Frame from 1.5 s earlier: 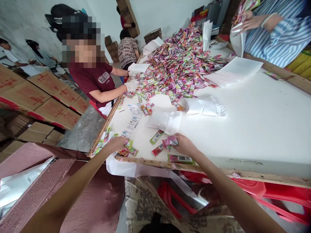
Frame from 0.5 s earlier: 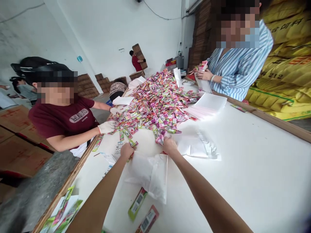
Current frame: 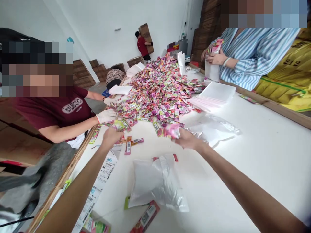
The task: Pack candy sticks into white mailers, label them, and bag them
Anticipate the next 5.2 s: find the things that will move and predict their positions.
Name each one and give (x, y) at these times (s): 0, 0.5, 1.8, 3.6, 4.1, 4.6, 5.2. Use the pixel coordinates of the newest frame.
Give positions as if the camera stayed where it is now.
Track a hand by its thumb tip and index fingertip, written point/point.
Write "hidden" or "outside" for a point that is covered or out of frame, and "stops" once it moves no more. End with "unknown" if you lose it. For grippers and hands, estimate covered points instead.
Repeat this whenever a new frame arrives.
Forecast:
bunch of mostly pink candy sticks: (172, 131) (174, 156) (164, 117) (230, 120) (198, 150) (222, 142) (209, 141)
bunch of green and pink candy sticks: (120, 126) (138, 147) (157, 112) (127, 127) (139, 148) (147, 137) (148, 138)
left hand: (124, 136)/(121, 137) (136, 154)/(132, 151) (161, 113)/(160, 113) (133, 135)/(131, 131) (137, 152)/(139, 145) (148, 149)/(148, 143) (156, 149)/(154, 142)
right hand: (174, 142)/(172, 138) (177, 167)/(175, 160) (165, 117)/(165, 116) (217, 132)/(214, 125) (206, 157)/(196, 151) (215, 151)/(215, 149) (200, 154)/(200, 150)

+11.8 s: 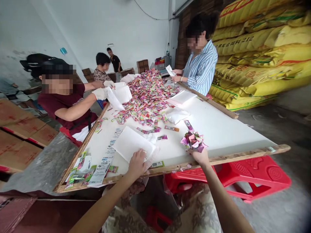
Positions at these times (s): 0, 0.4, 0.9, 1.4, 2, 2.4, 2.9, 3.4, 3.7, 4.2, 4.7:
bunch of mostly pink candy sticks: (193, 141) (181, 146) (161, 147) (158, 146) (154, 146) (152, 148) (151, 146) (153, 146) (153, 146) (151, 146) hidden
white bubble mailer: (133, 144) (141, 133) (142, 136) (140, 134) (138, 138) (140, 134) (141, 134) (140, 136) (142, 133) (140, 139) (151, 129)
left hand: (143, 161)/(146, 153) (152, 143)/(155, 142) (152, 145)/(153, 147) (151, 142)/(152, 143) (146, 152)/(148, 152) (150, 143)/(150, 145) (148, 139)/(148, 142) (149, 142)/(149, 141) (151, 137)/(150, 137) (149, 144)/(150, 144) (156, 154)/(151, 146)
right hand: (189, 149)/(191, 143) (181, 155)/(179, 146) (169, 157)/(166, 151) (161, 154)/(163, 146) (160, 154)/(160, 145) (160, 148)/(161, 146) (159, 150)/(159, 147) (158, 153)/(160, 145) (160, 150)/(160, 146) (155, 152)/(156, 146) unknown

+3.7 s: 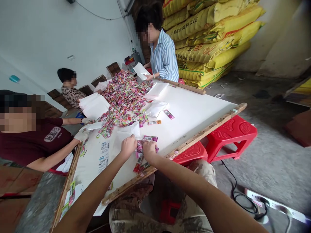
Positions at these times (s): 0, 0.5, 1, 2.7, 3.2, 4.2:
bunch of mostly pink candy sticks: (140, 148) (138, 149) hidden (157, 168) (155, 167) (149, 173)
white bubble mailer: (124, 140) (124, 147) (131, 133) (142, 153) (139, 156) (139, 158)
left hand: (134, 141)/(135, 141) (134, 148)/(135, 148) (144, 155)/(136, 149) (152, 176)/(154, 177) (159, 178)/(157, 183) (158, 181)/(156, 185)

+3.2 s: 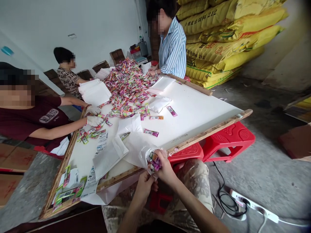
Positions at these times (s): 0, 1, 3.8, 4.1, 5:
bunch of mostly pink candy sticks: (154, 161) (147, 167) hidden hidden hidden
white bubble mailer: (139, 149) (139, 151) (144, 155) (144, 156) (151, 163)
left hand: (157, 173)/(155, 177) (156, 175)/(154, 179) (142, 182)/(142, 188) (140, 182)/(141, 190) (148, 183)/(156, 175)
right hand: (152, 167)/(151, 154) (149, 168)/(144, 162) (153, 173)/(147, 175) (146, 186)/(141, 190) (175, 168)/(165, 170)

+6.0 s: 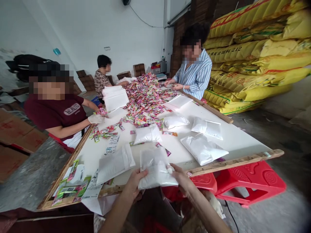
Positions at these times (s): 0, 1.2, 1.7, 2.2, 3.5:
white bubble mailer: (156, 168) (168, 156) stops
small bunch of pink candy sticks: hidden (180, 143) (174, 132) (163, 130) (155, 123)
small bunch of purple candy sticks: hidden hidden (135, 128) (139, 132) (127, 124)
left hand: (150, 169)/(151, 170) (146, 150)/(148, 152) (133, 131)/(133, 133) (139, 136)/(139, 136) (129, 129)/(129, 129)
right hand: (168, 169)/(165, 168) (182, 147)/(184, 143) (178, 131)/(176, 131) (165, 131)/(165, 130) (156, 128)/(154, 125)

